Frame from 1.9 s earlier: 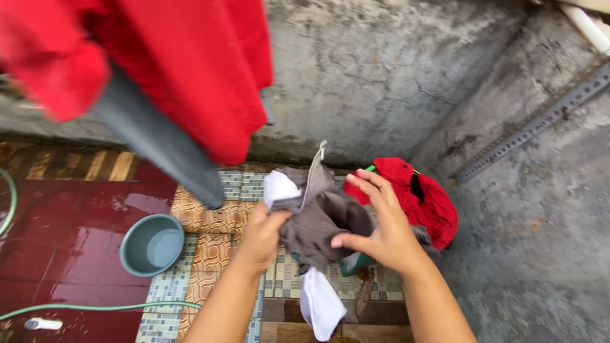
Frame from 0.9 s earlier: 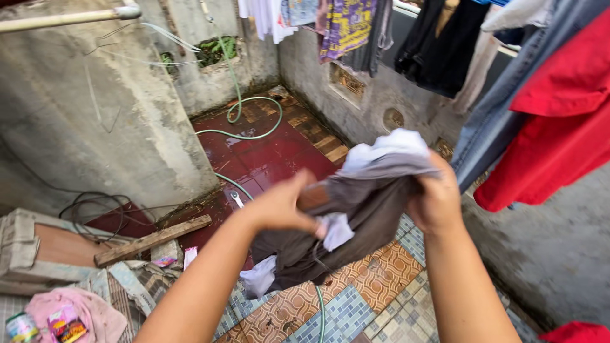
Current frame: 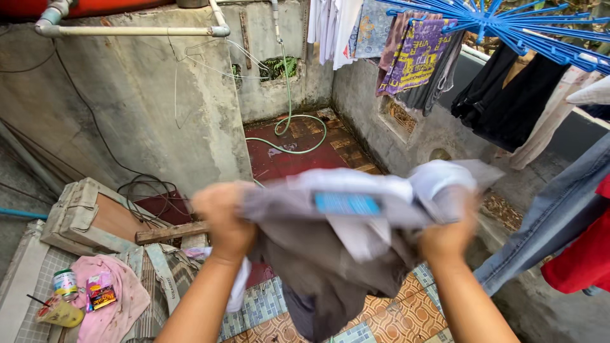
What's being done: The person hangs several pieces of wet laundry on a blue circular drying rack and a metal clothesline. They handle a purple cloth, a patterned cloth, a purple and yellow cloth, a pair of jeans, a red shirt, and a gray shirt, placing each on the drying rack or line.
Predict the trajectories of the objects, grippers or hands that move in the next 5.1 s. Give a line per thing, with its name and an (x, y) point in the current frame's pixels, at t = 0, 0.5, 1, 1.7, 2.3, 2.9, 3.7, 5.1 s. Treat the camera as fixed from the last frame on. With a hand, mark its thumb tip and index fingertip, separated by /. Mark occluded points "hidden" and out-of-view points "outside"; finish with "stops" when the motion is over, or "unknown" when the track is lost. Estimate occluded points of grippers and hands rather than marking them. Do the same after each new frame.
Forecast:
gray trousers with white pockets: (334, 243) (312, 220) (341, 264) (327, 239) (313, 225) (308, 219) (297, 252) (297, 255)
left hand: (242, 200)/(247, 185) (254, 193)/(262, 178) (240, 203)/(252, 186) (250, 187)/(257, 170) (241, 170)/(248, 151) (229, 173)/(237, 161) (299, 227)/(296, 214) (314, 173)/(325, 171)
right hand: (427, 209)/(419, 191) (421, 239)/(403, 224) (456, 238)/(436, 221) (409, 221)/(401, 214) (437, 191)/(417, 170) (390, 217)/(370, 212) (372, 189)/(364, 191) (404, 223)/(396, 222)

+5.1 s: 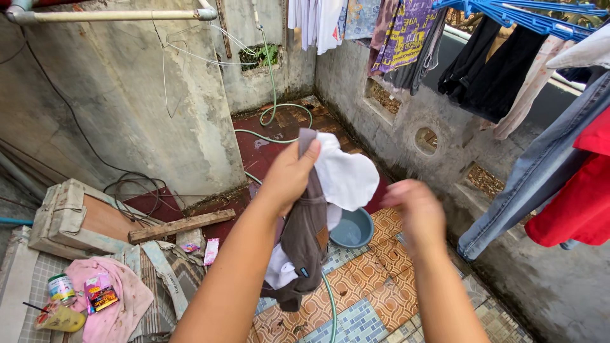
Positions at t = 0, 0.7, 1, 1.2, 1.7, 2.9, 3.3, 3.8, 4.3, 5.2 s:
gray trousers with white pockets: (307, 224) (351, 233) (382, 207) (385, 206) (339, 191) (352, 218) (359, 221) (350, 193) (344, 195) (334, 195)
left hand: (318, 143)/(326, 142) (347, 208)/(321, 182) (377, 191)/(385, 186) (365, 179)/(373, 164) (232, 175)/(239, 180) (284, 234)/(294, 235) (377, 182)/(384, 180) (371, 160)/(377, 135) (328, 176)/(307, 157) (291, 160)/(287, 162)
right hand: (403, 186)/(395, 186) (338, 173)/(330, 173) (352, 144)/(344, 142) (352, 143)/(346, 139) (426, 149)/(426, 141) (385, 141)/(377, 149) (336, 224)/(333, 214) (329, 194)/(320, 190) (315, 149)/(307, 145) (373, 185)/(365, 175)

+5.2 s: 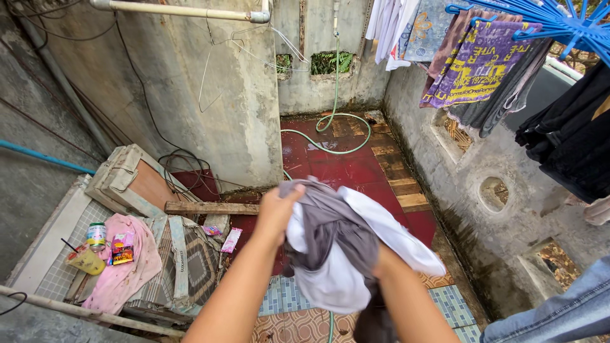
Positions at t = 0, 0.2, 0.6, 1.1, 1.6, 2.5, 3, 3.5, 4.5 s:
gray trousers with white pockets: (338, 238) (351, 241) (341, 232) (343, 268) (360, 262) (306, 222) (294, 225) (299, 237) (175, 105)
left hand: (302, 189)/(300, 188) (258, 169)/(258, 171) (291, 179)/(268, 177) (348, 233)/(349, 222) (345, 258)/(333, 209) (252, 200)/(242, 180) (265, 180)/(250, 164) (293, 195)/(290, 161) (169, 88)/(182, 51)
right hand: (386, 241)/(382, 225) (425, 252)/(420, 231) (471, 222)/(467, 215) (358, 238)/(353, 235) (369, 232)/(358, 225) (440, 265)/(446, 271) (397, 282)/(401, 290) (311, 222)/(309, 187) (217, 79)/(216, 74)

